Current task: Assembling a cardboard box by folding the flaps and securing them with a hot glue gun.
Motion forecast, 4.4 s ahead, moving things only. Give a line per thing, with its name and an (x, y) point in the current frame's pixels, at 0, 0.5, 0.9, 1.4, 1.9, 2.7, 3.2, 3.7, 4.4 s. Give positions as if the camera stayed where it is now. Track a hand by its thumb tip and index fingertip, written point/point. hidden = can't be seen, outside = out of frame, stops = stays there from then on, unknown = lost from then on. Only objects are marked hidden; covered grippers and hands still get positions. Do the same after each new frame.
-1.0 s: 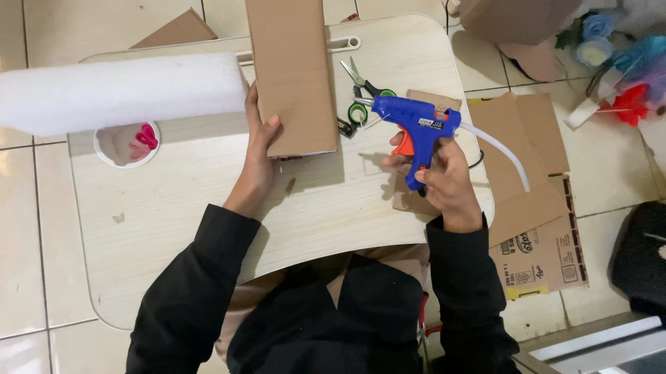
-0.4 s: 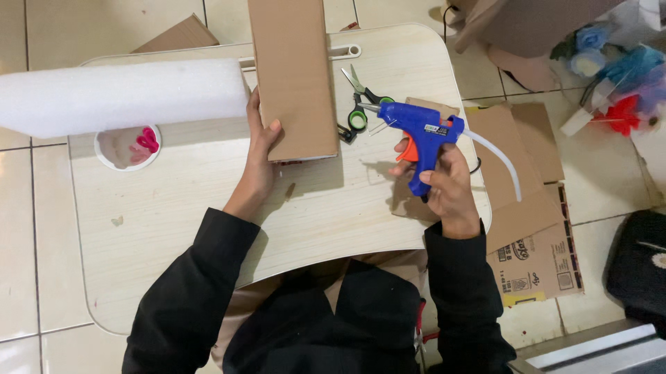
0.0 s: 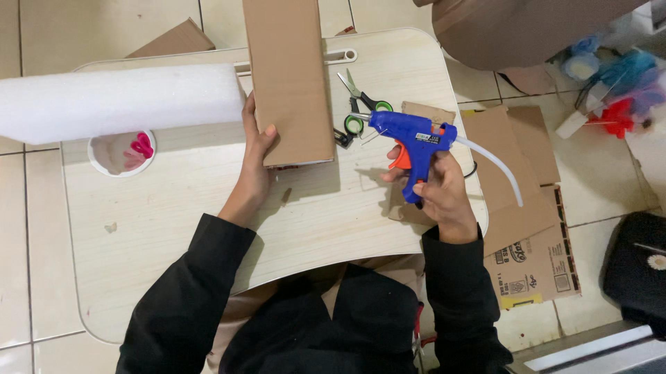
left hand: (272, 124)/(256, 85) (273, 124)/(256, 83) (272, 125)/(254, 83) (272, 125)/(255, 84) (272, 126)/(255, 85) (272, 122)/(255, 83) (268, 117)/(250, 85) (268, 116)/(250, 83) (264, 110)/(247, 81)
right hand: (414, 190)/(414, 146) (416, 184)/(413, 144) (411, 182)/(414, 137) (415, 175)/(413, 140) (407, 186)/(410, 142) (415, 177)/(398, 136) (417, 173)/(399, 148) (418, 171)/(403, 149) (417, 162)/(403, 145)

